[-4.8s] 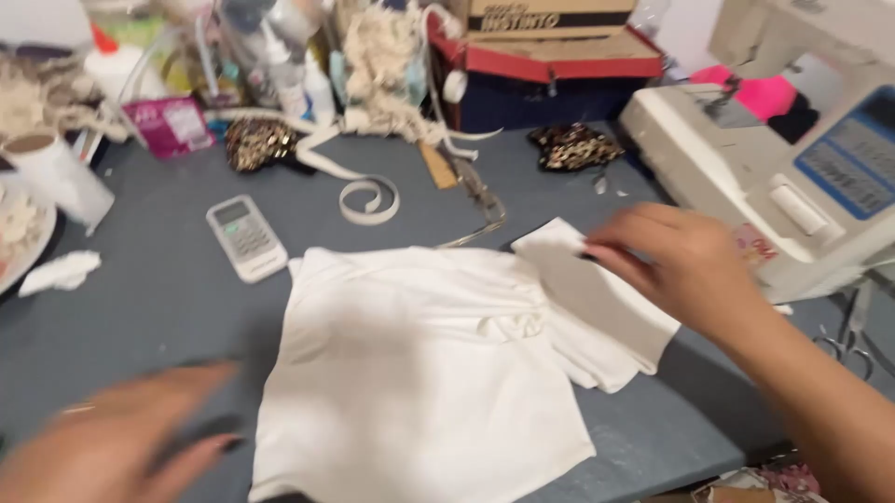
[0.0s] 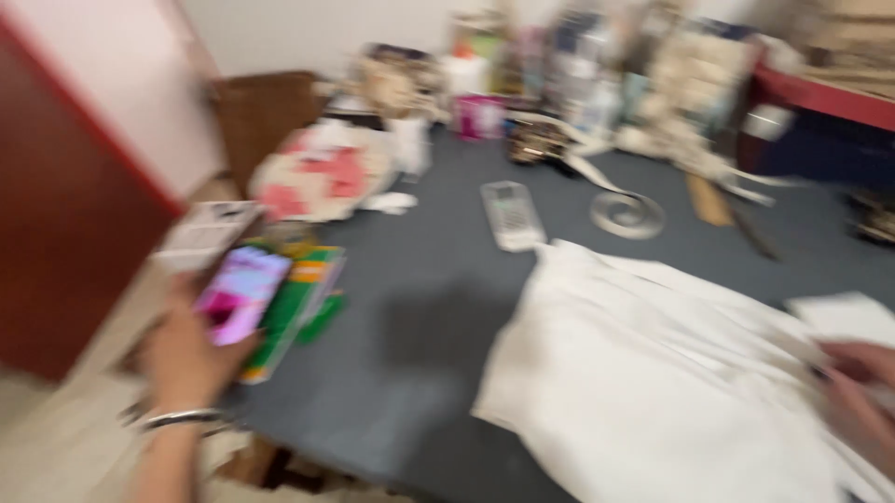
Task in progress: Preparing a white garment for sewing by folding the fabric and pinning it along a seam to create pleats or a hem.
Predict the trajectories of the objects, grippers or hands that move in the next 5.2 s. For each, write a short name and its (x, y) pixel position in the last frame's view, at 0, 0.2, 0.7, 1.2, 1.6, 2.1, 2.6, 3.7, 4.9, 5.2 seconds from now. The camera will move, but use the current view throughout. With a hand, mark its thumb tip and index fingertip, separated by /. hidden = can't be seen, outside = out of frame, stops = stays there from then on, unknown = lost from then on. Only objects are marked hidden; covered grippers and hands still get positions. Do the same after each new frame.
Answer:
white gathered garment: (657, 384) (657, 384) (657, 384) (661, 404) (683, 344) (689, 280) (647, 383) (645, 336) (617, 342) (620, 335)
left hand: (260, 338)/(187, 279) (259, 335)/(227, 303) (563, 481)/(565, 464) (508, 434)/(522, 412) (490, 317)/(506, 295) (497, 150)/(472, 156) (508, 234)/(498, 223) (555, 434)/(568, 436) outside/(677, 495) (670, 472)/(664, 495)
right hand: (836, 377)/(822, 347) (839, 393)/(830, 359) outside outside outside outside outside (814, 463)/(788, 448) outside/(748, 483) (761, 483)/(747, 466)

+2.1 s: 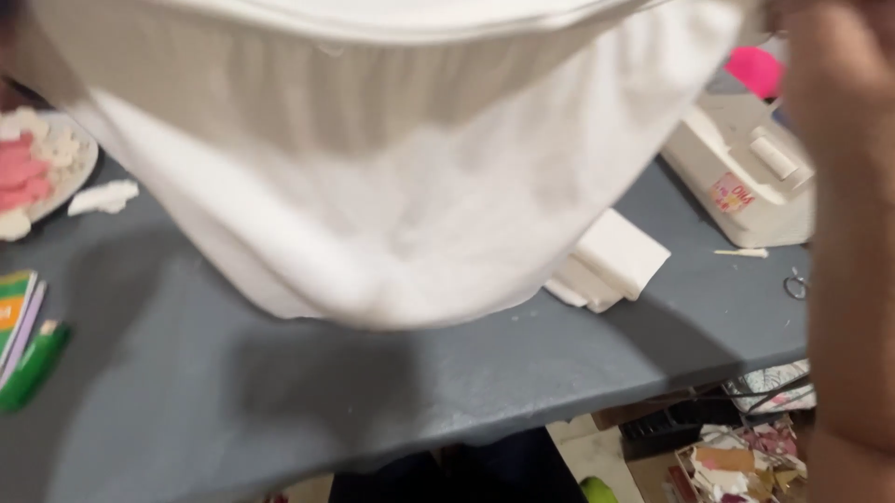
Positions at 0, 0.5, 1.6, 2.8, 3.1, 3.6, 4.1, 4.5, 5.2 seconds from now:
white gathered garment: (399, 161) (411, 268) (394, 228) (374, 242) (374, 235) (375, 222) (371, 226) (385, 239) (400, 227)
left hand: (140, 54)/(111, 67) (227, 167)/(210, 157) (354, 347)/(366, 344) (444, 373)/(460, 347) (450, 332)/(452, 352) (456, 334)/(450, 337) (458, 351)/(452, 334) (481, 401)/(484, 379) (474, 323)/(481, 322)
right hand: outside/(750, 38) (609, 111)/(583, 109) (532, 279)/(517, 277) (509, 329)/(498, 312) (504, 307)/(495, 301) (505, 300)/(491, 301) (486, 297)/(475, 285) (536, 325)/(518, 331) (535, 308)/(524, 301)

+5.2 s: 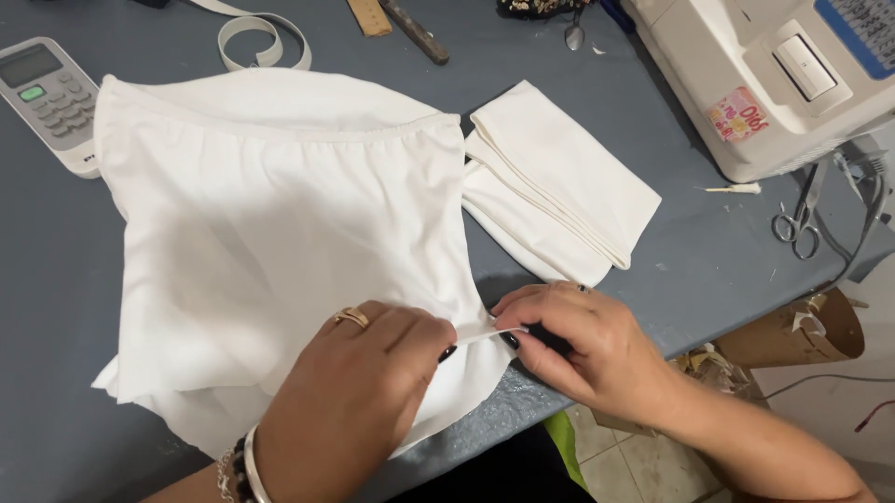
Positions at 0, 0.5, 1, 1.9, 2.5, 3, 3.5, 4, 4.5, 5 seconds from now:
white gathered garment: (291, 258) (289, 257) (275, 254) (275, 259) (264, 243) (319, 249) (404, 351) outside (121, 211) (226, 57)
left hand: (430, 357)/(440, 355) (434, 364)/(432, 366) (420, 372)/(431, 368) (451, 374)/(469, 352) (509, 223)/(483, 233) (318, 84)/(295, 96) unknown
right hand: (515, 336)/(498, 322) (511, 351)/(494, 342) (490, 374)/(484, 356) (507, 365)/(494, 344) (453, 343)/(487, 177) (571, 115)/(547, 106) (766, 158)/(702, 194) outside (328, 230)/(274, 199) unknown

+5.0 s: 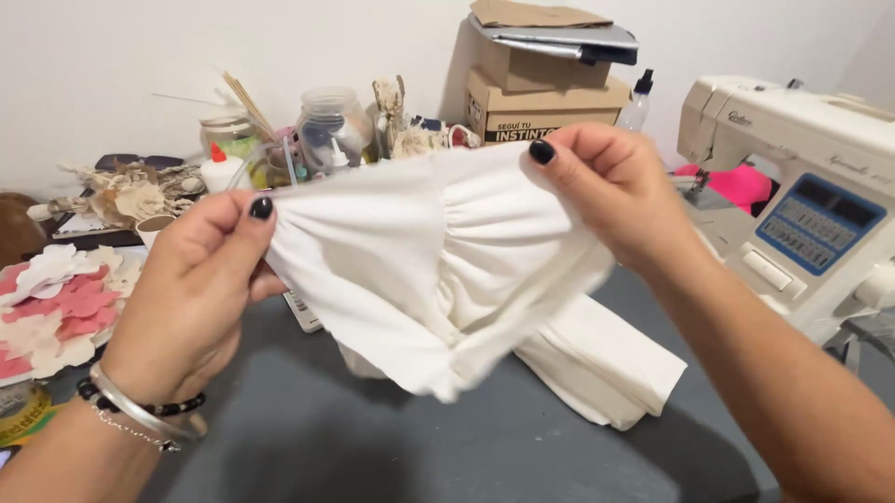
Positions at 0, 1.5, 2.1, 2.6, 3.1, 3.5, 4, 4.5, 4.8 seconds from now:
white gathered garment: (434, 265) (429, 387) (425, 380) (423, 372) (427, 374) (429, 372) (426, 371) (418, 374) (423, 380)
left hand: (271, 214)/(289, 226) outside outside/(435, 502) (429, 498)/(444, 482) (480, 491)/(469, 497) (475, 496)/outside (478, 486)/(471, 490) (472, 497)/(451, 478) outside
right hand: (540, 153)/(535, 171) (520, 492)/(498, 481) (512, 480)/(501, 468) (512, 470)/(487, 473) (522, 476)/(501, 460) (535, 462)/(525, 455) (532, 458)/(498, 477) (488, 487)/(479, 478) (488, 489)/(486, 479)

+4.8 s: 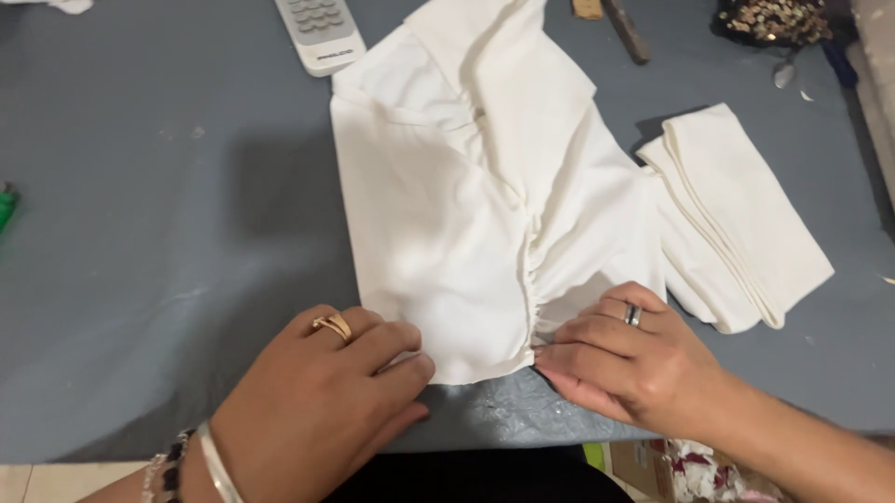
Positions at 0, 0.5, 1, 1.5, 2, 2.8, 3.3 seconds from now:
left hand: (429, 405)/(415, 379) (405, 348)/(381, 349) (520, 400)/(523, 373) (493, 369)/(500, 361) (478, 373)/(497, 366) (404, 379)/(427, 364) (417, 371)/(427, 383)
right hand: (547, 368)/(548, 357) (555, 364)/(540, 349) (547, 366)/(538, 352) (540, 384)/(538, 354) (537, 363)/(546, 351) (530, 374)/(533, 362) (531, 374)/(534, 356)

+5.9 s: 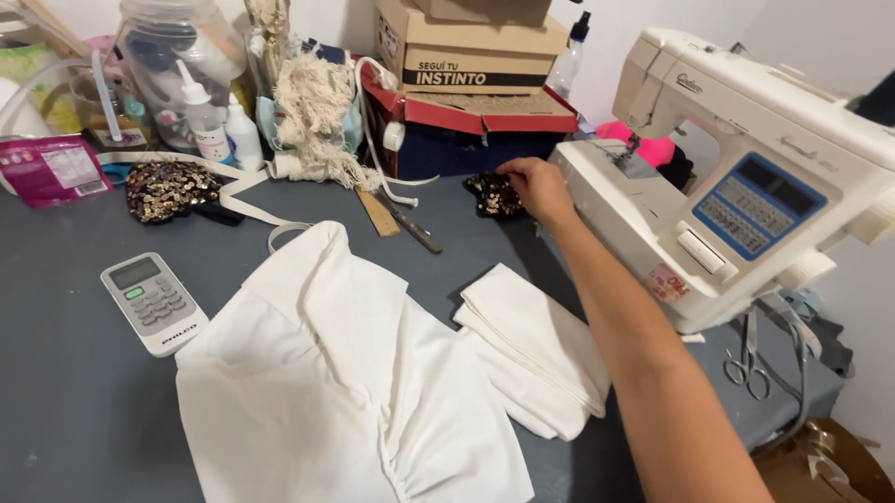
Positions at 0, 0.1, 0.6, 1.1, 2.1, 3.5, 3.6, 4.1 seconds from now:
white gathered garment: (343, 391) (343, 391) (343, 391) (343, 391) (338, 407) stops
right hand: (514, 177)/(499, 173) (502, 182)/(496, 178) (517, 167)/(511, 165) outside/(429, 502) outside outside outside/(408, 502) outside

